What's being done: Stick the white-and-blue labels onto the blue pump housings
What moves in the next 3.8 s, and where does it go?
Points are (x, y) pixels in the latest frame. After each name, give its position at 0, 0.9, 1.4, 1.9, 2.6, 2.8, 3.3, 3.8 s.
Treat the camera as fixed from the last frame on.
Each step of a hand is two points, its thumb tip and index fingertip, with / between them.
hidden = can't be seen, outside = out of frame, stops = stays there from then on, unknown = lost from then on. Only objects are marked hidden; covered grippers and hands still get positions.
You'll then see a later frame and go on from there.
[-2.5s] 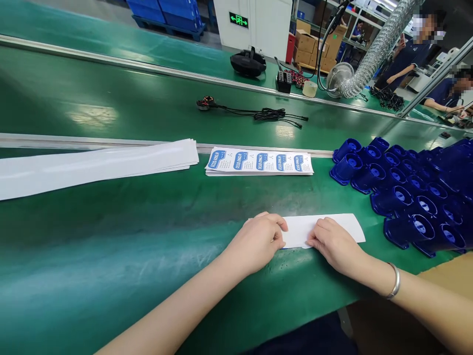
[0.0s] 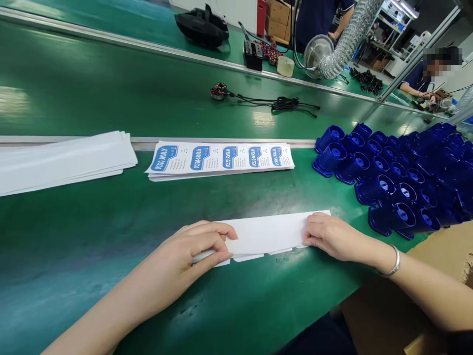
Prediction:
label backing sheet: (262, 236) (259, 236) (256, 234) (260, 232) (267, 227) (268, 231) (273, 225) (281, 221)
right hand: (304, 241)/(309, 247) (313, 238)/(319, 243) (320, 233)/(327, 237) (314, 234)/(322, 234) (318, 222)/(325, 223) (318, 221)/(327, 223) (320, 216)/(328, 220) (334, 188)/(328, 187)

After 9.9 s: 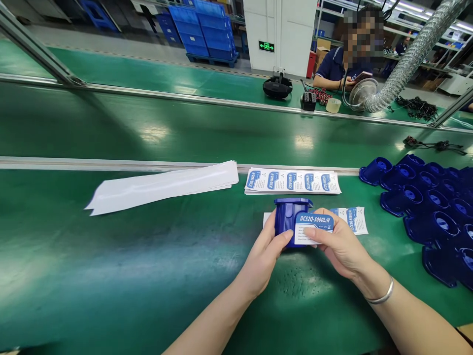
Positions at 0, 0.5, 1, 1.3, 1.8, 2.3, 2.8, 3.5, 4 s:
white-and-blue label: (313, 229) (314, 229) (313, 229) (314, 229) (314, 229) (307, 231) (316, 231) (318, 242) (320, 239)
left hand: (291, 226)/(287, 205) (291, 226)/(287, 206) (300, 231)/(293, 208) (299, 232)/(293, 208) (301, 233)/(294, 207) (297, 226)/(289, 211) (306, 233)/(289, 206) (307, 240)/(295, 206) (308, 241)/(300, 207)
right hand: (307, 232)/(313, 227) (305, 232)/(313, 227) (306, 231)/(313, 225) (306, 231)/(313, 225) (307, 232)/(312, 222) (302, 232)/(304, 227) (312, 220)/(308, 219) (316, 236)/(311, 240) (319, 227)/(319, 234)

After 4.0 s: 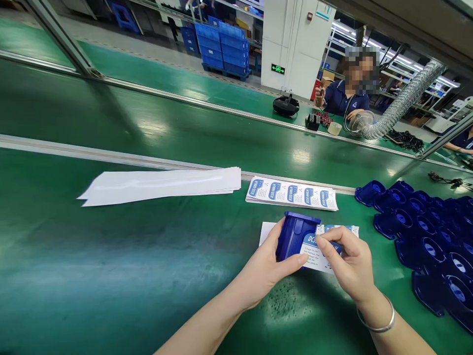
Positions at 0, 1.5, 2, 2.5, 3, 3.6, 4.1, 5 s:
white-and-blue label: (320, 252) (307, 242) (298, 226) (305, 238) (305, 245) (297, 252) (302, 255) (299, 244)
blue pump housing: (298, 238) (289, 234) (280, 221) (288, 232) (289, 238) (294, 243) (304, 252) (304, 244)
left hand: (310, 252)/(301, 219) (289, 226)/(292, 215) (278, 217)/(280, 205) (295, 235)/(289, 219) (295, 243)/(289, 222) (288, 246)/(290, 231) (295, 233)/(316, 245) (306, 250)/(298, 232)
right hand: (320, 240)/(319, 247) (308, 268)/(299, 242) (333, 277)/(330, 261) (328, 231)/(329, 248) (326, 234)/(333, 260) (313, 236)/(317, 250) (329, 228)/(305, 217) (320, 222)/(316, 213)

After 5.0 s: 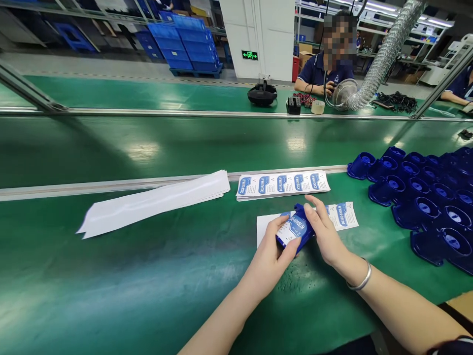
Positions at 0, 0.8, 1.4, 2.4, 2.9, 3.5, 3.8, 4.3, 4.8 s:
white-and-blue label: (291, 231) (288, 235) (282, 246) (281, 250) (285, 239) (289, 237) (292, 234) (202, 242) (77, 253)
blue pump housing: (296, 230) (288, 233) (282, 245) (281, 248) (285, 237) (290, 236) (293, 233) (184, 218) (49, 272)
left hand: (297, 235)/(290, 219) (298, 233)/(293, 216) (284, 222)/(291, 223) (288, 226)/(289, 223) (304, 241)/(293, 223) (307, 245)/(295, 217) (302, 247)/(294, 215) (211, 209)/(177, 194) (164, 230)/(160, 202)
right hand: (307, 206)/(305, 198) (309, 221)/(303, 198) (300, 250)/(288, 218) (297, 247)/(285, 222) (306, 228)/(293, 212) (305, 217)/(298, 207) (309, 212)/(300, 203) (313, 204)/(308, 196) (292, 216)/(289, 203)

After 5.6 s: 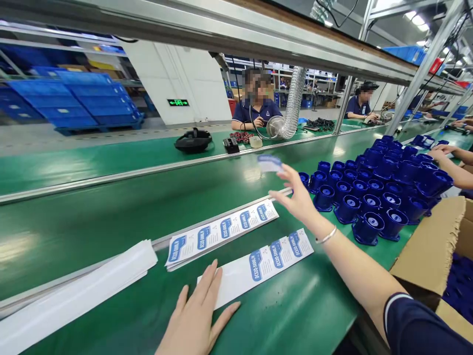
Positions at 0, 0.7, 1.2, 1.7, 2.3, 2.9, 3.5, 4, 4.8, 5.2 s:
white-and-blue label: (270, 163) (284, 161) (246, 261) (243, 266) (237, 288) (238, 283) stops
blue pump housing: (302, 182) (266, 191) (191, 300) (213, 295) (219, 292) (225, 288) stops
left hand: (233, 302)/(225, 267) (231, 287)/(224, 262) (158, 296)/(196, 276) (198, 291)/(198, 270) (216, 288)/(204, 265) (219, 289)/(203, 268) (219, 291)/(210, 269) (220, 292)/(210, 269) (229, 295)/(206, 270) (228, 293)/(208, 270)
right hand: (271, 194)/(279, 166) (269, 202)/(287, 171) (248, 257)/(257, 248) (238, 272)/(245, 251) (232, 302)/(245, 275) (231, 292)/(242, 276) stops

